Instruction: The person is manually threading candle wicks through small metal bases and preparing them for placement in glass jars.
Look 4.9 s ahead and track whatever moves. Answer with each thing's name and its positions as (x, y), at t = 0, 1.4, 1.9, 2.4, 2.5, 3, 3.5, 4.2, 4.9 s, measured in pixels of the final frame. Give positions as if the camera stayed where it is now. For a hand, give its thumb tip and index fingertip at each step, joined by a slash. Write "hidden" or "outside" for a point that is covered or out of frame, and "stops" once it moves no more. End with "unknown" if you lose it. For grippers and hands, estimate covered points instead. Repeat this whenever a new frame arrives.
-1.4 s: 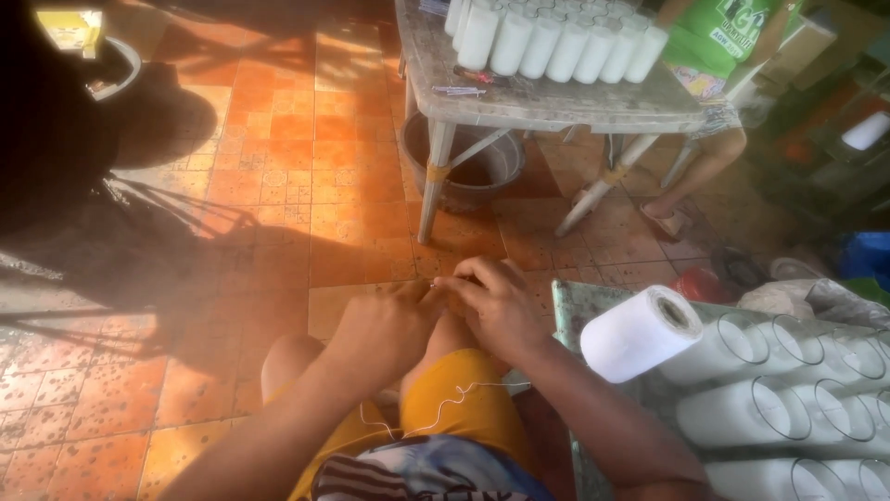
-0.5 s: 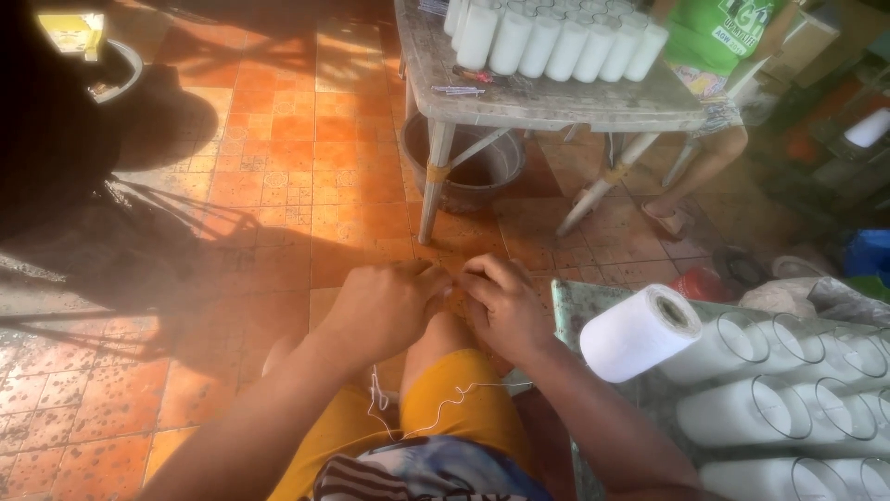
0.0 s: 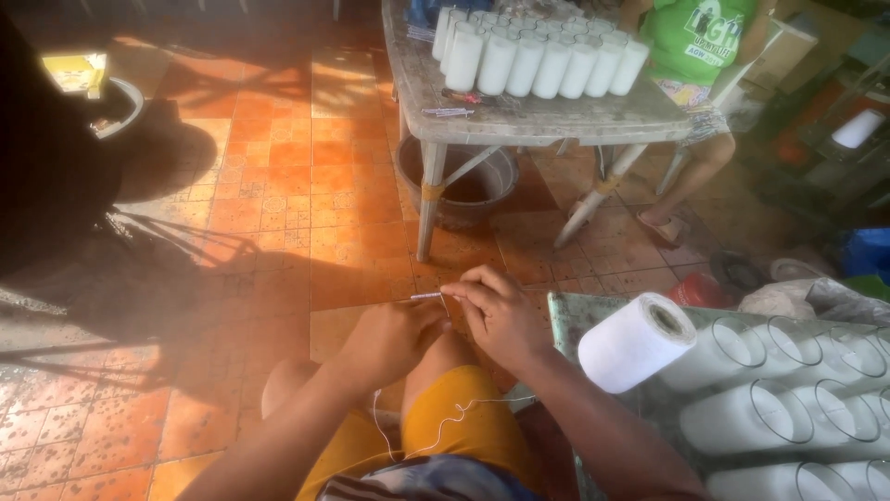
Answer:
thin stick wrapped with white wick: (427, 295) (429, 296) (430, 297) (420, 317) (428, 307) (427, 302) (426, 298) stops
left hand: (438, 324)/(438, 319) (446, 327)/(451, 317) (441, 326)/(441, 331) (415, 299)/(428, 306) (423, 321)/(442, 324) (427, 301)/(433, 299) (446, 334)/(448, 331) (448, 332)/(449, 327) (444, 323)/(449, 313)
right hand: (461, 292)/(447, 293) (461, 292)/(453, 294) (464, 300)/(451, 296) (452, 318)/(442, 310) (456, 310)/(448, 302) (460, 298)/(454, 305) (458, 295)/(449, 295) stops

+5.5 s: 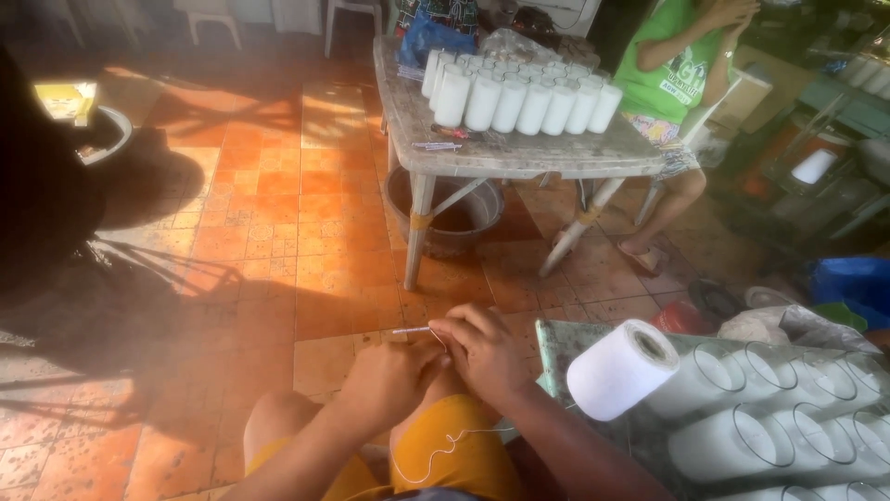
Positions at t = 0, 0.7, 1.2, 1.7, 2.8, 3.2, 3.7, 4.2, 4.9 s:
thin stick wrapped with white wick: (412, 330) (412, 328) (407, 352) (400, 422) (397, 345) (414, 360) (405, 378) (408, 390) (415, 383)
white wick string: (437, 451) (437, 451) (435, 448) (434, 449) (420, 461) stops
left hand: (438, 358)/(426, 367) (434, 359)/(437, 351) (412, 336)/(420, 342) (410, 403)/(417, 411) (409, 342)/(407, 329) (419, 360)/(412, 350) (427, 363)/(416, 355) (439, 371)/(422, 357) (440, 371)/(427, 356)
right hand: (444, 333)/(435, 325) (441, 326)/(435, 324) (432, 345)/(430, 346) (417, 402)/(417, 400) (443, 334)/(442, 319) (445, 345)/(443, 329) (452, 341)/(447, 335) (447, 365)/(449, 329) (462, 360)/(453, 334)

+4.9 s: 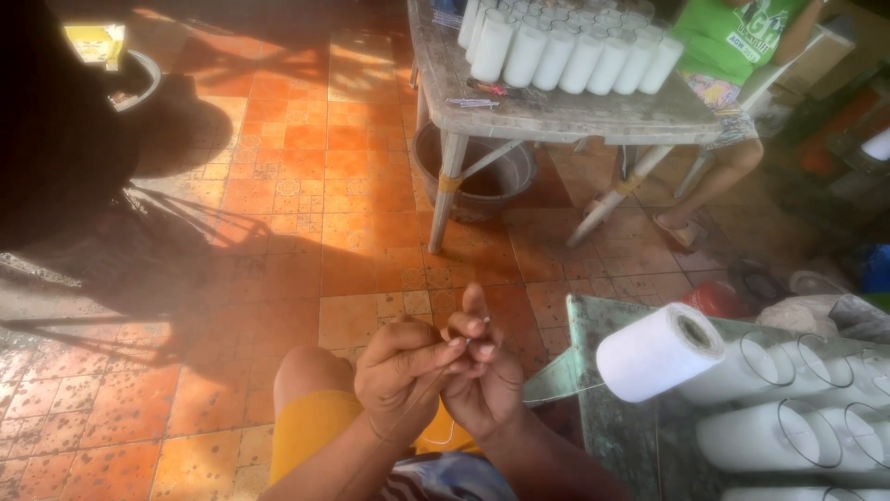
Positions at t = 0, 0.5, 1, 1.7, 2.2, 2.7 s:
right hand: (493, 343)/(484, 314) (509, 330)/(487, 314) (503, 326)/(477, 315) (501, 323)/(480, 313) (505, 323)/(485, 312) (508, 323)/(491, 313)

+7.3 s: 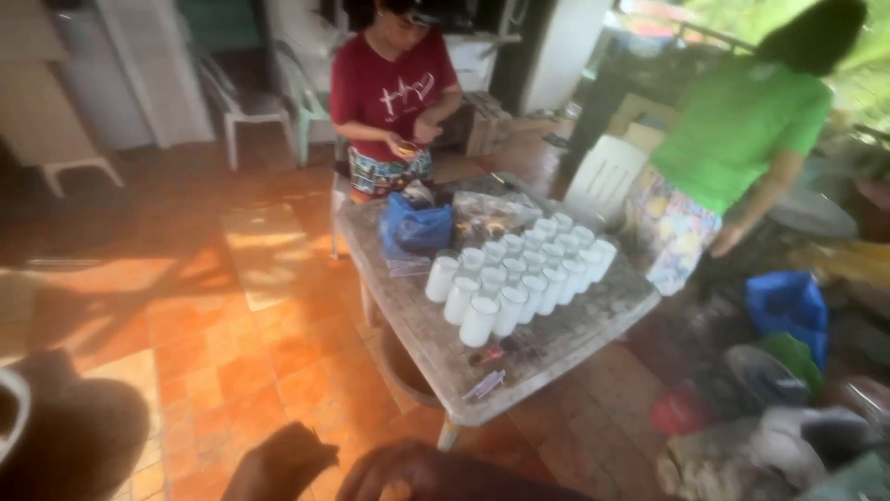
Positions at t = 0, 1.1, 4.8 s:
left hand: (330, 459)/(336, 460) outside outside
right hand: (370, 498)/(360, 496) outside outside

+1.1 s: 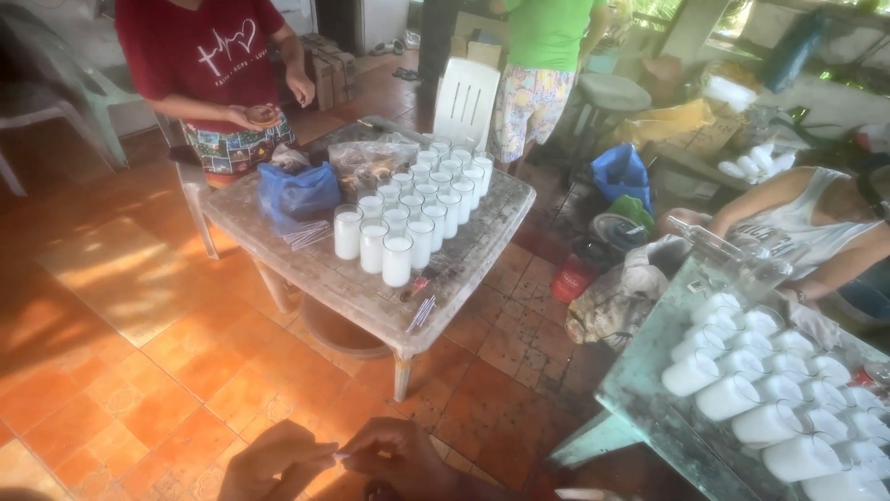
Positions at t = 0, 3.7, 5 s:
thin stick wrapped with white wick: (338, 455) (599, 469) outside
left hand: (325, 460)/(336, 447) (597, 485)/(590, 477) outside
right hand: (345, 455)/(341, 452) (588, 423)/(580, 408) (668, 476)/(663, 477)

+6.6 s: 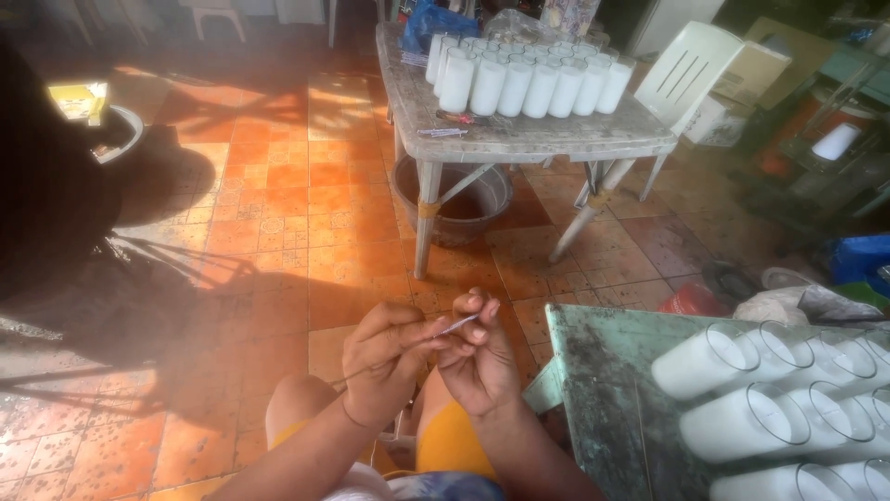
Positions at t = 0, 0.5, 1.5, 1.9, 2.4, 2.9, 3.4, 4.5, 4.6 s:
thin stick wrapped with white wick: (428, 338) (429, 320) (431, 319) (429, 328) (429, 329) (438, 323) (439, 325) (450, 325) (450, 327)
left hand: (439, 339)/(440, 322) (433, 324)/(428, 309) (430, 324)/(430, 307) (432, 330)/(433, 313) (433, 335)/(434, 317) (432, 329)/(433, 313) (434, 332)/(435, 312) (438, 339)/(437, 319) (438, 339)/(440, 320)
right hand: (495, 308)/(479, 304) (479, 300)/(470, 284) (474, 309)/(470, 272) (492, 302)/(478, 303) (493, 300)/(477, 298) (495, 298)/(478, 295) (499, 297)/(483, 295) (502, 303)/(493, 296) (504, 303)/(490, 293)

